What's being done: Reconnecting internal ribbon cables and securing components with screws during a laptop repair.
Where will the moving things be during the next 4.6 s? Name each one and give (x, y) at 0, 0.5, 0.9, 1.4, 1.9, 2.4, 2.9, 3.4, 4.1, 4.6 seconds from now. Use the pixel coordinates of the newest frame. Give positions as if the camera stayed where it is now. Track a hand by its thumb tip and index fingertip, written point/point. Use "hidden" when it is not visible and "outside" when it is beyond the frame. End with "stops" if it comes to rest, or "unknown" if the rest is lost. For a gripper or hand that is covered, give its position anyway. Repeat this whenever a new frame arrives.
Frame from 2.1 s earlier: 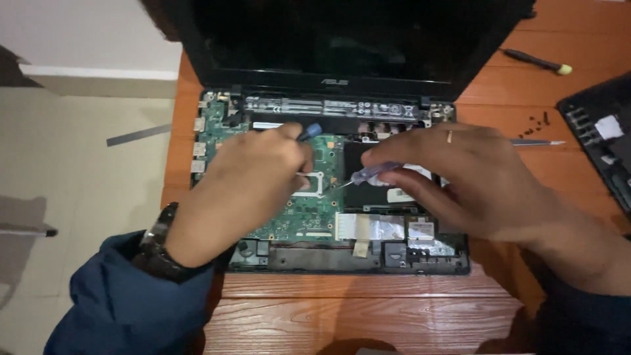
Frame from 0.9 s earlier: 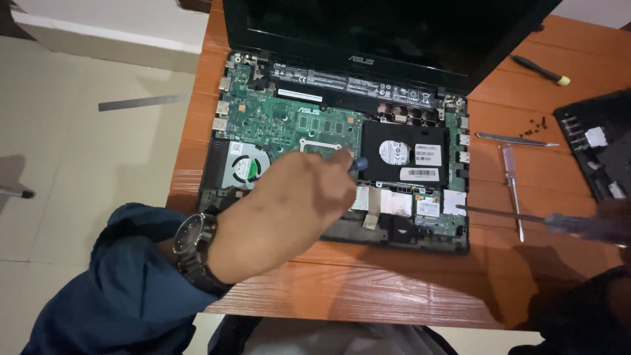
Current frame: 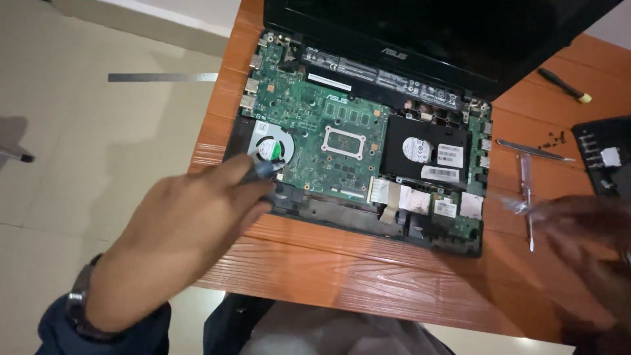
dark precision screwdriver with blue cap: (251, 176) (265, 186) (242, 127) (236, 139) (243, 159) (227, 169) (223, 173) stops
clear purple-handled screwdriver: (523, 208) (544, 175) (522, 187) (501, 185) (500, 187) (457, 163) hidden hidden hidden hidden
left hand: (260, 209)/(262, 190) (282, 229)/(285, 181) (232, 166)/(261, 149) (230, 169)/(236, 180) (203, 204)/(231, 203) (229, 190)/(241, 166) (234, 187)/(240, 160) (240, 179)/(242, 159) stops
right hand: (545, 228)/(538, 219) (558, 189)/(562, 190) (530, 203)/(537, 201) (505, 207)/(518, 187) (522, 195)/(521, 172) (320, 185)/(298, 171) (278, 176)/(265, 165) (276, 165)/(270, 167) (287, 174)/(271, 166) (298, 168)/(274, 167)

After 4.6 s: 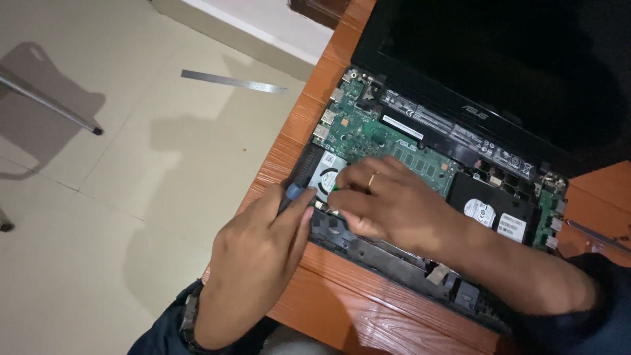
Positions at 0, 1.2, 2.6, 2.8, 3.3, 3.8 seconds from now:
right hand: (355, 208)/(334, 204) (354, 204)/(341, 202) (335, 206)/(328, 202) (330, 207)/(324, 202) (331, 202)/(327, 198) (342, 193)/(331, 193)

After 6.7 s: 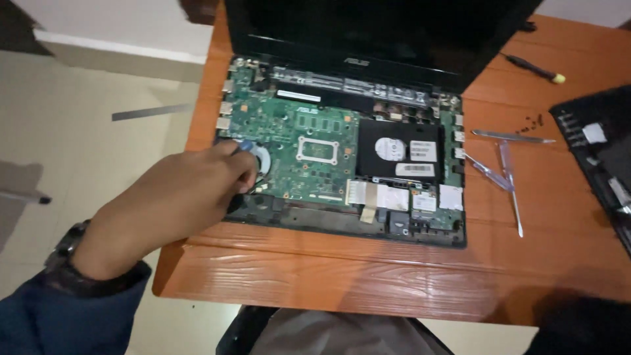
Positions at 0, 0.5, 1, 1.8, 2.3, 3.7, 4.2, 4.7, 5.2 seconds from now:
dark precision screwdriver with blue cap: (240, 149) (236, 168) (233, 156) (426, 174) hidden (512, 129) (518, 132) (514, 140) (513, 143)
left hand: (218, 184)/(234, 195) (230, 197)/(227, 208) (229, 194)/(219, 195) (422, 198)/(444, 158) (399, 175)/(453, 113) (353, 226)/(361, 184) (353, 220)/(365, 173) (346, 213)/(351, 183) (347, 213)/(353, 181)

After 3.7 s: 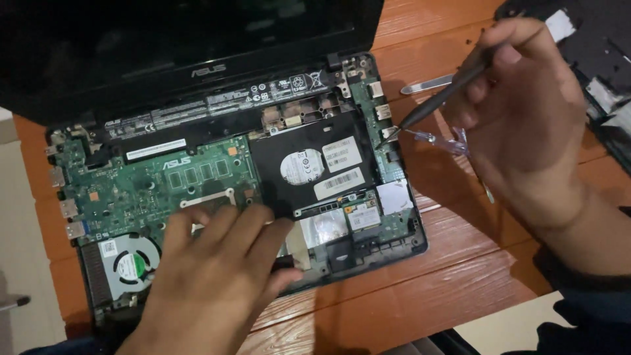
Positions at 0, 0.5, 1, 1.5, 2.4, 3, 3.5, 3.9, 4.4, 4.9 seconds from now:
dark precision screwdriver with blue cap: (444, 95) (453, 97) (452, 104) (453, 108) (451, 110) (426, 129) (411, 134) (405, 134) (404, 108) (372, 126)
left hand: (296, 276)/(285, 228) (290, 275)/(282, 217) (282, 264)/(273, 230) (284, 264)/(274, 228) (281, 255)/(289, 246) (299, 240)/(289, 237) (309, 253)/(311, 209) (308, 251)/(310, 212) (304, 255)/(312, 212) (304, 254)/(313, 211)
right hand: (504, 54)/(488, 46) (500, 56)/(490, 47) (511, 57)/(493, 51) (508, 65)/(493, 57) (508, 61)/(491, 56) (464, 105)/(465, 94) (440, 111)/(437, 99) (428, 113)/(428, 97) (439, 87)/(436, 83) (399, 124)/(390, 109)

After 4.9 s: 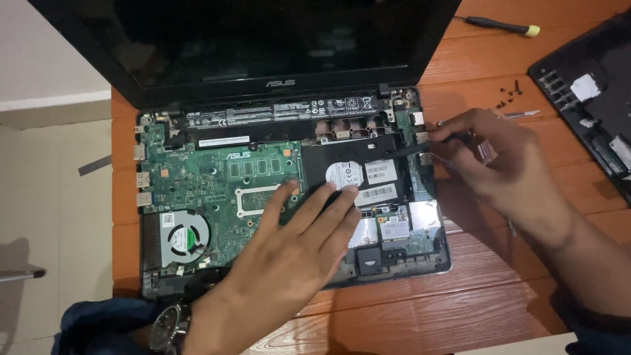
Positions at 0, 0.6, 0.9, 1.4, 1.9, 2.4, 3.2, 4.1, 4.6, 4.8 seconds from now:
dark precision screwdriver with blue cap: (416, 149) (415, 148) (420, 146) (413, 151) (417, 151) (416, 151) (413, 153) (412, 147) (401, 143) (407, 144)
left hand: (341, 252)/(357, 214) (351, 250)/(353, 202) (355, 250)/(359, 189) (329, 232)/(318, 178) (236, 200)/(245, 207) (224, 199)/(228, 217) (380, 349)/(404, 303) (70, 145)/(91, 136) (102, 195)/(112, 172) (101, 124)/(75, 159)
right hand: (440, 150)/(435, 137) (441, 151)/(431, 142) (445, 150)/(430, 142) (440, 156)/(426, 144) (436, 159)/(425, 143) (438, 159)/(427, 141) (432, 159)/(423, 146) (433, 150)/(423, 139) (428, 154)/(416, 138) (426, 153)/(415, 138)

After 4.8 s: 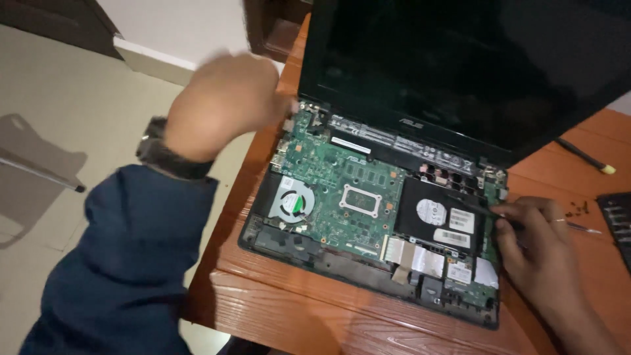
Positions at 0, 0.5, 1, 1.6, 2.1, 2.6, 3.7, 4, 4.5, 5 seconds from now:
left hand: (292, 99)/(262, 114) (297, 136)/(261, 139) (254, 151)/(260, 181) (265, 158)/(270, 160) (282, 168)/(286, 158) (284, 167)/(289, 144) (282, 157)/(300, 148) (279, 161)/(301, 151) (278, 158)/(302, 154) (285, 162)/(299, 155)
right hand: (503, 225)/(497, 209) (504, 234)/(499, 215) (508, 236)/(497, 212) (506, 232)/(497, 212) (508, 237)/(498, 212) stops

